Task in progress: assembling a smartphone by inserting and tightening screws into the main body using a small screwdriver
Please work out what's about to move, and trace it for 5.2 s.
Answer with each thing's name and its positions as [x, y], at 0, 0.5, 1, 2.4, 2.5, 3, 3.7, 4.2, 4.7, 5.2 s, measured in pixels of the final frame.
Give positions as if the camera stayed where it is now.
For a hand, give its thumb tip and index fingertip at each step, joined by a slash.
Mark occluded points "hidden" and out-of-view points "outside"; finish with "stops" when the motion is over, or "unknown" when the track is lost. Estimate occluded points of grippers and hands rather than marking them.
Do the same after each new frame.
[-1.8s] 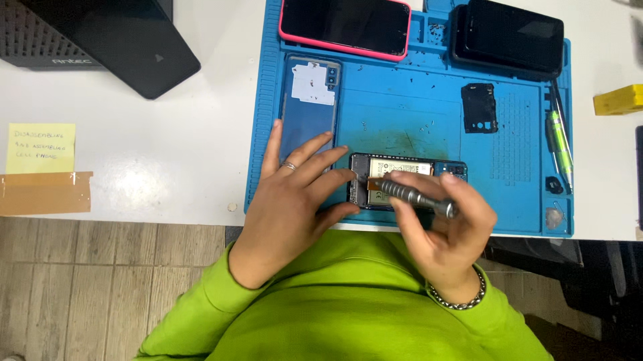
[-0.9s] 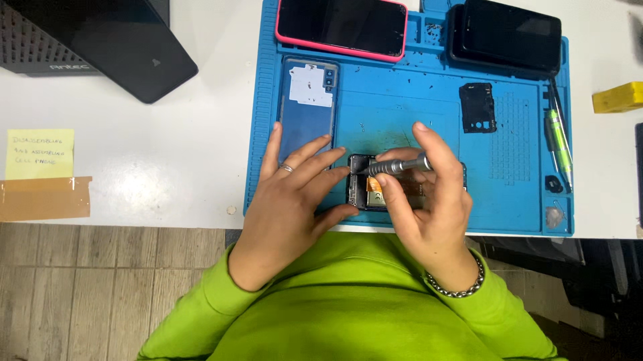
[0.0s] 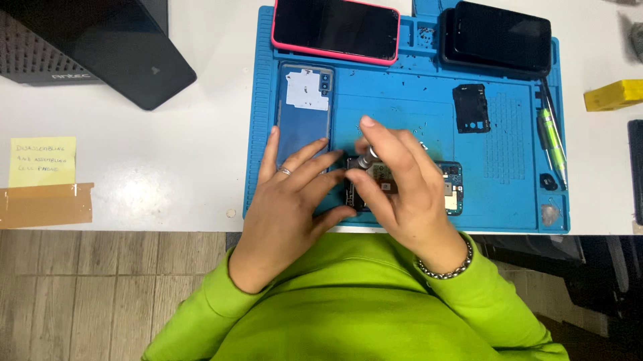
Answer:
silver precision screwdriver: [367, 158] [366, 154] [363, 155] [362, 160] [361, 164] [370, 160] [366, 161] [383, 155] [392, 98] [397, 100]
right hand: [356, 171]/[368, 125] [353, 166]/[374, 119] [346, 170]/[371, 122] [350, 172]/[363, 129] [353, 174]/[362, 133] [350, 171]/[379, 130] [352, 177]/[372, 131] [370, 169]/[408, 120] [377, 114]/[411, 52] [379, 115]/[421, 55]

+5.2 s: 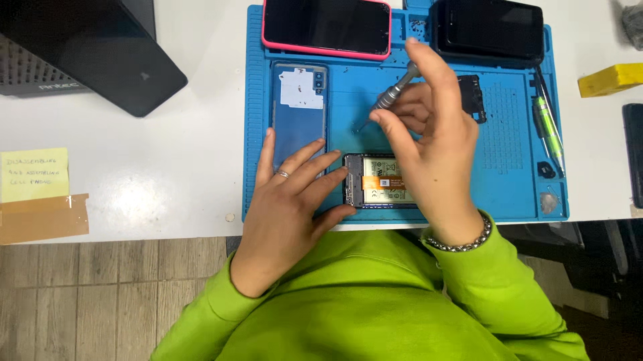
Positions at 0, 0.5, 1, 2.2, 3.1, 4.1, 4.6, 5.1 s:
silver precision screwdriver: [391, 95] [407, 128] [400, 133] [399, 137] [379, 150] [385, 150] [370, 160] [380, 156]
right hand: [374, 110]/[413, 48] [389, 138]/[433, 83] [384, 146]/[423, 88] [383, 150]/[422, 93] [371, 163]/[390, 115] [356, 165]/[398, 116] [370, 171]/[372, 128] [361, 170]/[391, 121]

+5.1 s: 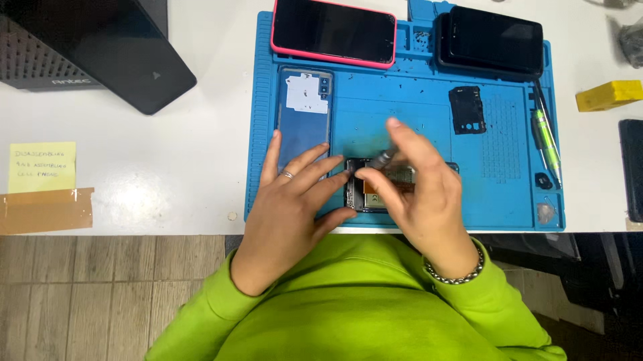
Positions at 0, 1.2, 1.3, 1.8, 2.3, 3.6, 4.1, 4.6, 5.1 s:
silver precision screwdriver: [381, 160] [380, 106] [379, 106] [397, 120] [393, 156] [367, 177] stops
right hand: [362, 173]/[392, 127] [366, 122]/[394, 65] [365, 122]/[392, 65] [379, 138]/[422, 78] [378, 174]/[416, 121] [357, 188]/[377, 152] [357, 188]/[374, 148] [359, 184]/[369, 142] [346, 187]/[362, 148]

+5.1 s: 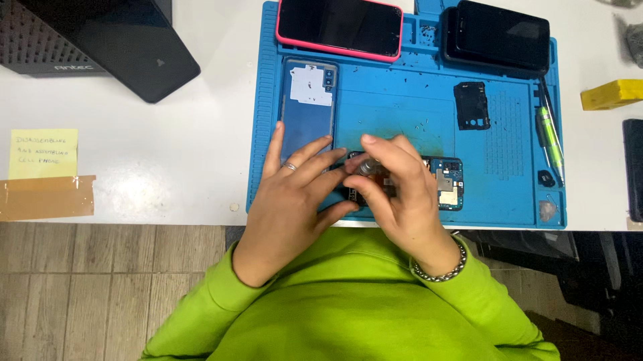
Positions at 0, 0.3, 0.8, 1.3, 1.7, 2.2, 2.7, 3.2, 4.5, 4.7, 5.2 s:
silver precision screwdriver: [367, 167] [365, 165] [365, 171] [362, 184] [361, 182] [381, 162] [382, 163] [383, 163] [367, 170] [378, 166] [377, 168]
left hand: [361, 205]/[357, 164] [358, 206]/[351, 171] [357, 203]/[353, 170] [356, 204]/[352, 172] [358, 204]/[352, 169] [361, 206]/[349, 169] [363, 205]/[351, 166] [362, 205]/[350, 167] [359, 206]/[351, 168] [359, 206]/[347, 169] [359, 206]/[345, 171]
right hand: [349, 179]/[367, 140] [364, 175]/[370, 127] [365, 185]/[371, 144] [372, 188]/[370, 171] [360, 188]/[365, 164] [370, 178]/[402, 129] [369, 179]/[405, 130] [371, 178]/[407, 131] [364, 183]/[374, 148] [351, 184]/[392, 142] [357, 182]/[401, 143]

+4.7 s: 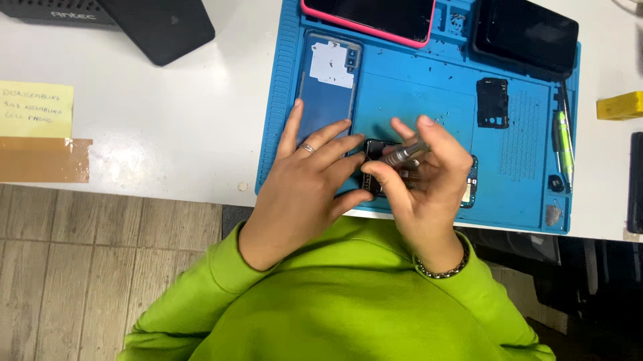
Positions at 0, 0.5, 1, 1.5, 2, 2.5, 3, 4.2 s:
silver precision screwdriver: [401, 155] [399, 158] [406, 161] [457, 104] [419, 66] [440, 123] [420, 153] [410, 172]
right hand: [369, 172]/[421, 132] [374, 171]/[430, 133] [393, 173]/[448, 138] [430, 116]/[498, 55] [403, 82]/[442, 13] [415, 137]/[472, 74] [404, 159]/[442, 113] [397, 190]/[438, 134]

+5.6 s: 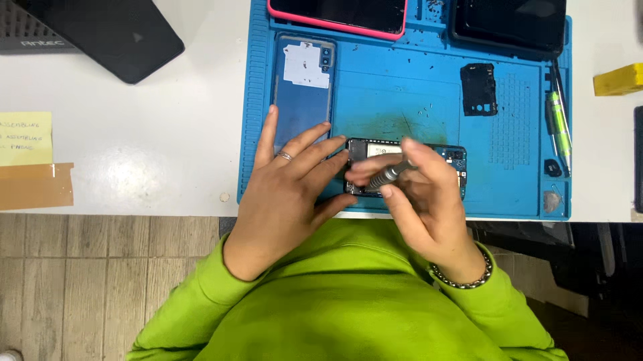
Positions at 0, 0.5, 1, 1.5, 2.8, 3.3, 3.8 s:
silver precision screwdriver: [387, 175] [385, 179] [389, 179] [389, 183] [446, 13] [517, 12] [505, 17]
left hand: [358, 195]/[348, 153] [359, 195]/[346, 154] [360, 197]/[348, 154] [359, 196]/[349, 154] [358, 193]/[347, 159] [346, 183]/[342, 170] [339, 187]/[326, 182]
right hand: [384, 190]/[402, 147] [372, 193]/[400, 154] [361, 195]/[412, 155] [368, 199]/[410, 161] [429, 26]/outside [498, 22]/outside [486, 31]/outside

